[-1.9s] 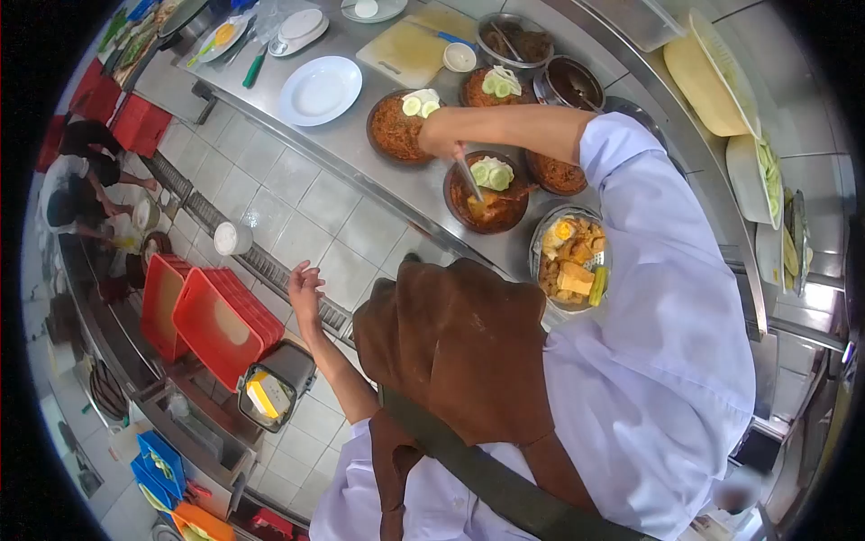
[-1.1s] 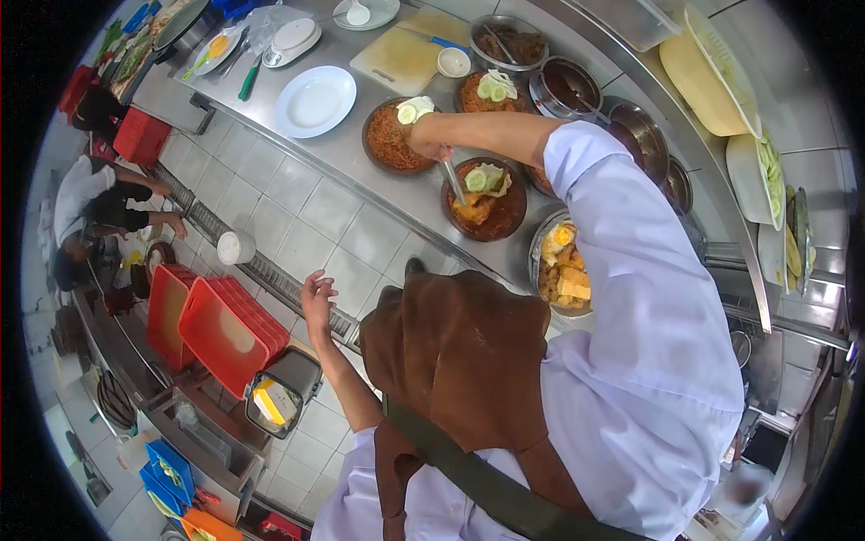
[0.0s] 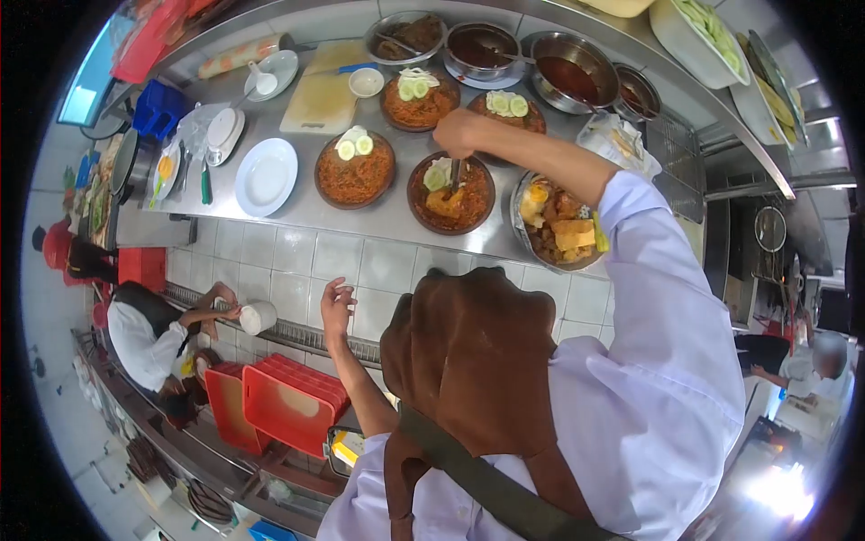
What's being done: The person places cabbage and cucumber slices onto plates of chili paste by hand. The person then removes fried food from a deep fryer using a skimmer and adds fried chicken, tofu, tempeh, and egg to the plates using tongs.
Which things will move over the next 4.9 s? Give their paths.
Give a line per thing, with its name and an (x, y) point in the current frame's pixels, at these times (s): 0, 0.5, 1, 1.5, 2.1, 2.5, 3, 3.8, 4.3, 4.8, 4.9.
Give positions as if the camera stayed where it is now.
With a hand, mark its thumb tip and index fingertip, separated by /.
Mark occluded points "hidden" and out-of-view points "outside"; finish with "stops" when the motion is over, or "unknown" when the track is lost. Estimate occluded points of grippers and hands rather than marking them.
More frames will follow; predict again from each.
metal tongs: (456, 172) (467, 177) (469, 180) (553, 156) (581, 194) (615, 212) (598, 165) (529, 129) (490, 113) (503, 118) (502, 117)
fried chicken piece: hidden hidden hidden hidden hidden hidden (544, 150) (509, 132) (502, 130) stops
left hand: (346, 290)/(344, 279) (362, 275)/(359, 261) (363, 275)/(361, 260) (372, 266)/(369, 255) (405, 228)/(404, 215) (406, 232)/(405, 220) (429, 203)/(428, 189) (388, 234)/(386, 221) (376, 257)/(372, 244) (377, 251)/(373, 241) (380, 249)/(376, 239)
right hand: (465, 149)/(466, 147) (485, 164)/(481, 161) (485, 163)/(482, 161) (586, 161)/(593, 158) (601, 202)/(606, 198) (625, 220)/(625, 218) (619, 185)/(615, 195) (522, 116)/(521, 110) (520, 100)/(521, 95) (519, 114)/(523, 112) (516, 112)/(521, 109)

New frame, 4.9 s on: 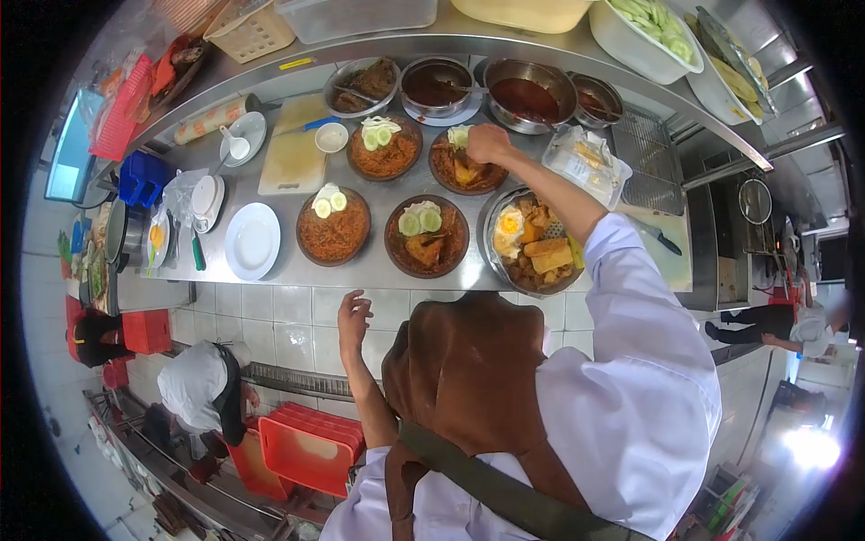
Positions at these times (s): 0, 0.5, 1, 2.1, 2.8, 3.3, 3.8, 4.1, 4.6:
metal tongs: (462, 156) (470, 145) (502, 152) (573, 230) (355, 235) (326, 239) (402, 247) (555, 296) (567, 274)
brown fried tempeh strip: hidden hidden hidden hidden (352, 232) (336, 233) (328, 236) stops
left hand: (367, 302)/(362, 292) (371, 304)/(366, 293) (378, 300)/(375, 287) (449, 255)/(449, 242) (310, 255)/(296, 240) (304, 255)/(295, 243) (316, 235)/(313, 216) (485, 229)/(499, 217) (560, 243)/(571, 226)
right hand: (474, 149)/(479, 144) (492, 145)/(496, 143) (524, 156)/(531, 156) (600, 236)/(597, 225) (369, 242)/(384, 244) (336, 253)/(343, 256) (407, 260)/(417, 275) (550, 310)/(551, 324) (562, 289)/(564, 294)

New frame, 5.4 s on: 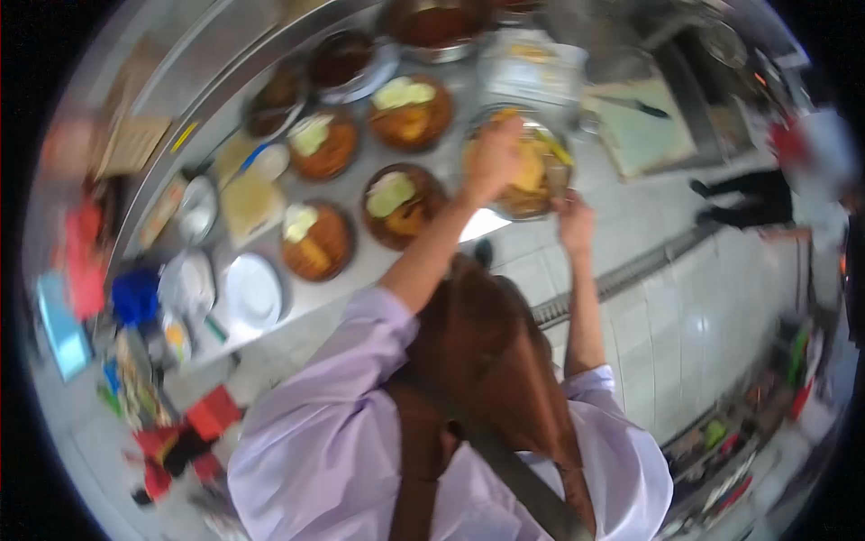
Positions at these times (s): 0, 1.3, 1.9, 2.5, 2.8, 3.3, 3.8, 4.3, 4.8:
metal tongs: (557, 180) (413, 190) (321, 245) (475, 185) (567, 158) (570, 157) (478, 168) (334, 235) (360, 234)
yellow fried tofu slab: (530, 166) (394, 179) (323, 242) stops
yellow-green fried eggplant strip: (556, 150) (556, 150) (556, 150) (556, 150) (556, 150) (559, 147) (459, 158) (329, 228) (328, 234)
left hand: (517, 146)/(522, 129) (285, 249)/(280, 241) (307, 264)/(301, 256) (331, 250)/(329, 229) (329, 247)/(327, 225) (351, 225)/(343, 203) (288, 237)/(265, 226) (284, 280)/(269, 268) (282, 270)/(274, 262)
right hand: (557, 201)/(563, 192) (439, 205)/(443, 197) (334, 249)/(349, 246) (453, 209)/(471, 200) (577, 189)/(588, 181) (583, 180)/(589, 176) (484, 186)/(492, 185) (348, 242)/(362, 236) (348, 251)/(366, 252)

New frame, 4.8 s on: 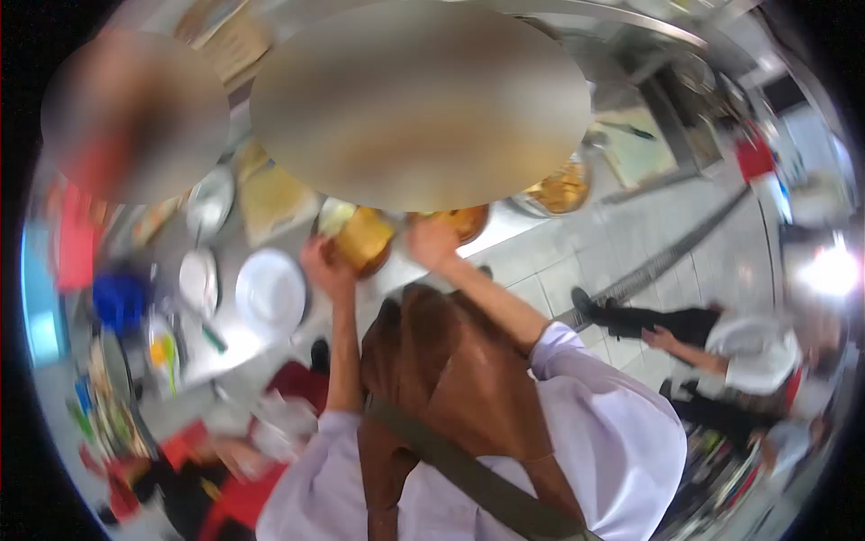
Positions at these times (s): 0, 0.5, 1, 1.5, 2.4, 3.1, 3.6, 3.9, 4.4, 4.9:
metal tongs: (424, 216) (460, 213) (591, 213) (576, 170) (558, 124) (527, 55) (565, 119) (617, 198) (592, 242) (612, 258)
teal cloth: hidden hidden hidden hidden hidden (351, 393) (442, 242) (629, 219) (681, 412) (627, 459)
left hand: (331, 251)/(326, 240) (396, 192)/(396, 175) (591, 130)/(564, 104) (305, 38)/(285, 26) unknown
right hand: (405, 236)/(421, 239) (469, 232)/(478, 234) (592, 240)/(592, 242) (586, 191)/(582, 201) (565, 142)/(561, 147) (539, 80)/(532, 84) (578, 144)/(572, 145) (616, 223)/(613, 224) (579, 266)/(584, 272) (596, 276)/(596, 282)

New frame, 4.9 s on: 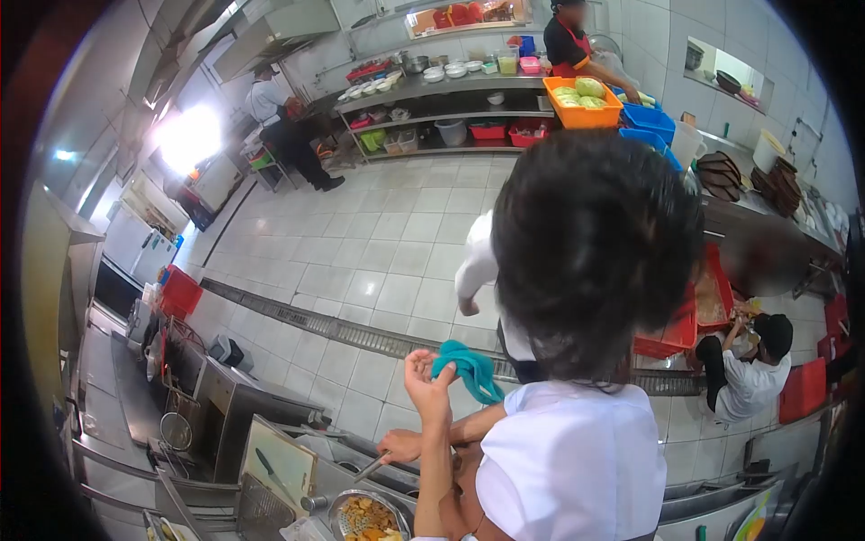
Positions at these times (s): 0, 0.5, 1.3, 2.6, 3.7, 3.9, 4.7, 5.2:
metal tongs: (369, 469) (373, 483) (365, 511) (380, 526) (379, 536) (378, 538) outside outside
teal cloth: (468, 369) (454, 361) (327, 415) (327, 415) hidden hidden hidden hidden
left hand: (453, 365)/(428, 353) (440, 360)/(418, 354) (369, 492)/(354, 493) outside outside outside outside outside
right hand: (391, 469)/(393, 459) (393, 476)/(394, 466) (368, 501)/(367, 489) (372, 514)/(376, 505) (372, 525)/(385, 521) (373, 527)/(386, 522) outside outside

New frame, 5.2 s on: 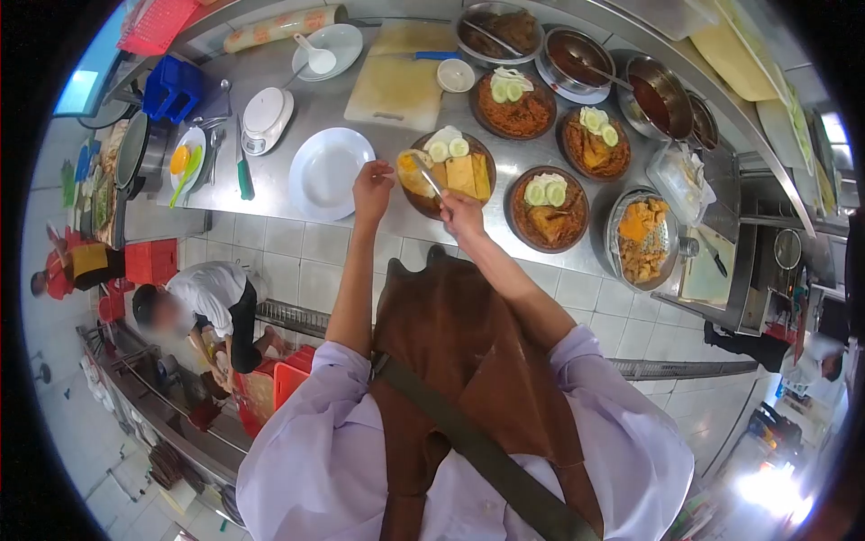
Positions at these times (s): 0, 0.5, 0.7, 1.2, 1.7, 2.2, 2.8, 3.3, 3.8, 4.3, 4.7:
metal tongs: (431, 180) (434, 199) (443, 211) (437, 191) (650, 261) (639, 275) (643, 274) (616, 193) (517, 123) (546, 121) (530, 121)
fried egg: (415, 172) (415, 178) (416, 178) (420, 182) (428, 184) stops
small brown fried meat pieces: hidden hidden hidden hidden (642, 259) (642, 259) (644, 259) (611, 160) (515, 106) (545, 107) (523, 105)
left hand: (387, 180)/(386, 166) (401, 184)/(397, 173) (403, 188)/(399, 177) (397, 189)/(400, 179) (397, 176)/(398, 165) (428, 169)/(431, 157) (427, 159)/(431, 148) (403, 157)/(407, 149) (393, 167)/(395, 157) (447, 137)/(450, 128) (487, 104)/(498, 88)
right hand: (443, 192)/(443, 207) (447, 199)/(440, 216) (459, 218)/(453, 236) (446, 208)/(460, 207) (646, 277)/(653, 280) (637, 288)/(644, 293) (644, 291)/(648, 292) (616, 216)/(618, 215) (523, 140)/(534, 147) (550, 142)/(558, 144) (544, 139)/(550, 137)

